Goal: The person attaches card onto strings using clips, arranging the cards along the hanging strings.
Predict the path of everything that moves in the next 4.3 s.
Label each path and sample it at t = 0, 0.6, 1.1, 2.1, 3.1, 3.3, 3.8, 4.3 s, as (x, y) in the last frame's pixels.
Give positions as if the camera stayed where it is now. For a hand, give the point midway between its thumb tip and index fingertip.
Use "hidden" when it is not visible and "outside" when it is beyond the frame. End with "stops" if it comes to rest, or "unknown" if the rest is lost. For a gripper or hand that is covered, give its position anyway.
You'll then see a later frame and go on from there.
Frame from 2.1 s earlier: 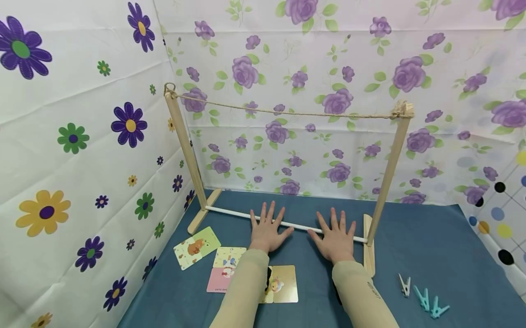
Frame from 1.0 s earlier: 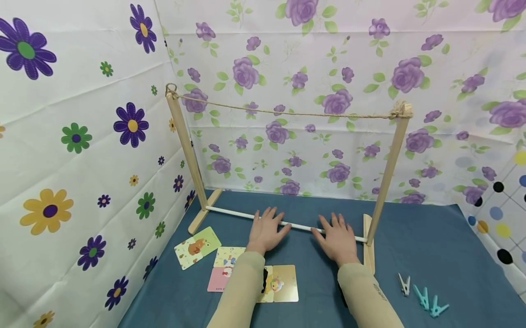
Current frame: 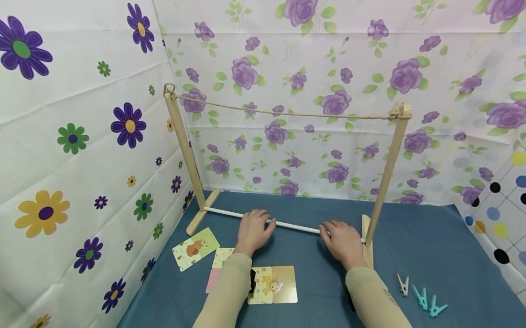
left hand: (270, 217) (266, 214) (247, 205) (198, 191) (187, 182) (187, 182) (189, 180) (195, 183)
right hand: (317, 225) (323, 225) (333, 224) (369, 220) (375, 212) (373, 211) (370, 209) (367, 210)

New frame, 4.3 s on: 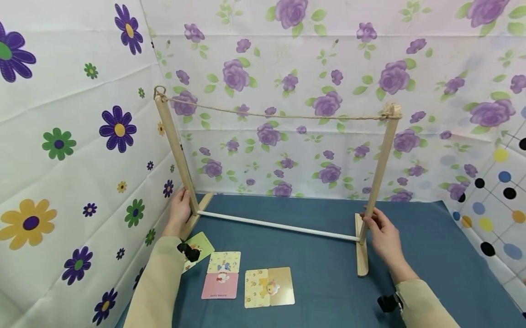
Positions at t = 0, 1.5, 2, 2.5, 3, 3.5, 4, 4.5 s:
wooden rack with string: (278, 226) (285, 222) stops
right hand: (360, 208) (370, 201) (371, 197) stops

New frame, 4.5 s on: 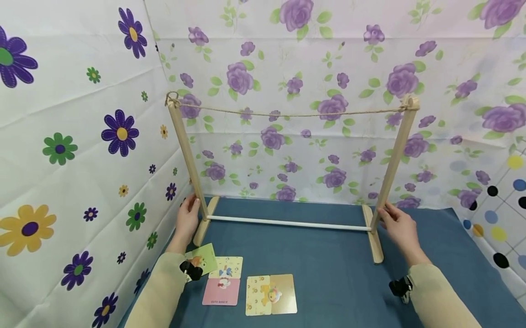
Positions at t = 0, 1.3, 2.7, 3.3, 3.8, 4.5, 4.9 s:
left hand: (195, 194) (194, 240) (190, 261) stops
right hand: (375, 201) (390, 246) (418, 296) (420, 303) (422, 306) stops

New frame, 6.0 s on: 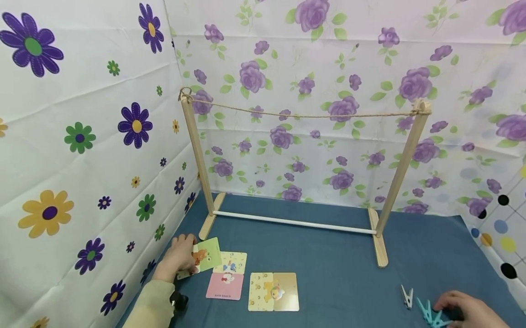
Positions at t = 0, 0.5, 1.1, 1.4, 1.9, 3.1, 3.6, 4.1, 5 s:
green bear card: (201, 257) (201, 256) (200, 257) (199, 256) (199, 258) (198, 245) (209, 234) (216, 233) (227, 225)
teal clothespin: (439, 321) (440, 319) (439, 316) (439, 316) (439, 316) (433, 295) (420, 274) (408, 259) (394, 235)
left hand: (195, 254) (197, 253) (195, 250) (193, 248) (192, 245) (184, 240) (195, 235) (201, 234) (212, 228)
right hand: (431, 316) (431, 316) (432, 313) (432, 313) (432, 313) (430, 295) (416, 272) (404, 255) (393, 233)

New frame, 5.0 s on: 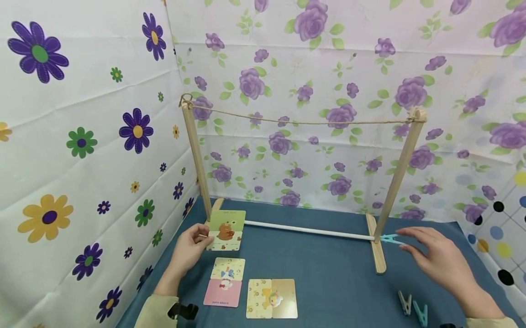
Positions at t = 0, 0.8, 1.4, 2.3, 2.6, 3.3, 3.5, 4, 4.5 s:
green bear card: (226, 231) (228, 229) (231, 223) (235, 200) (238, 192) (239, 172) (240, 165) (241, 156) (243, 152)
teal clothespin: (392, 240) (378, 223) (369, 198) (354, 150) (335, 143) (306, 124) (300, 123) (288, 119) (269, 114)
left hand: (211, 233) (213, 230) (216, 225) (220, 203) (222, 196) (223, 175) (224, 168) (225, 160) (226, 156)
right hand: (391, 238) (382, 223) (375, 196) (357, 144) (341, 135) (309, 120) (302, 119) (292, 116) (272, 112)

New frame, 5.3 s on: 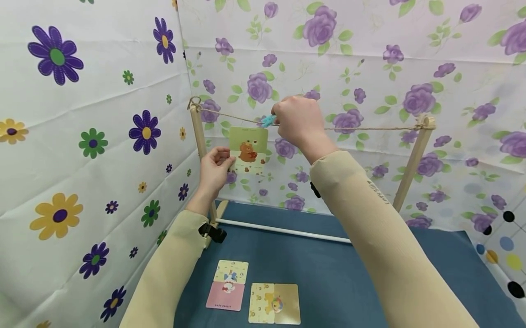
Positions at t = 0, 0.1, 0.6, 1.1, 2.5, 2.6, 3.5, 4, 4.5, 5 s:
green bear card: (248, 150) (248, 151) (248, 150) (249, 151) (252, 153) (251, 153) (251, 153) (263, 154) stops
teal clothespin: (269, 120) (268, 120) (264, 122) (263, 124) stops
left hand: (231, 155) (231, 155) (231, 155) (232, 154) (233, 155) (233, 155) (233, 152) (233, 153) (222, 171) (230, 220)
right hand: (274, 120) (273, 120) (272, 121) (270, 122) (266, 127) (267, 126) (257, 128) (283, 158) (337, 204) (370, 239)

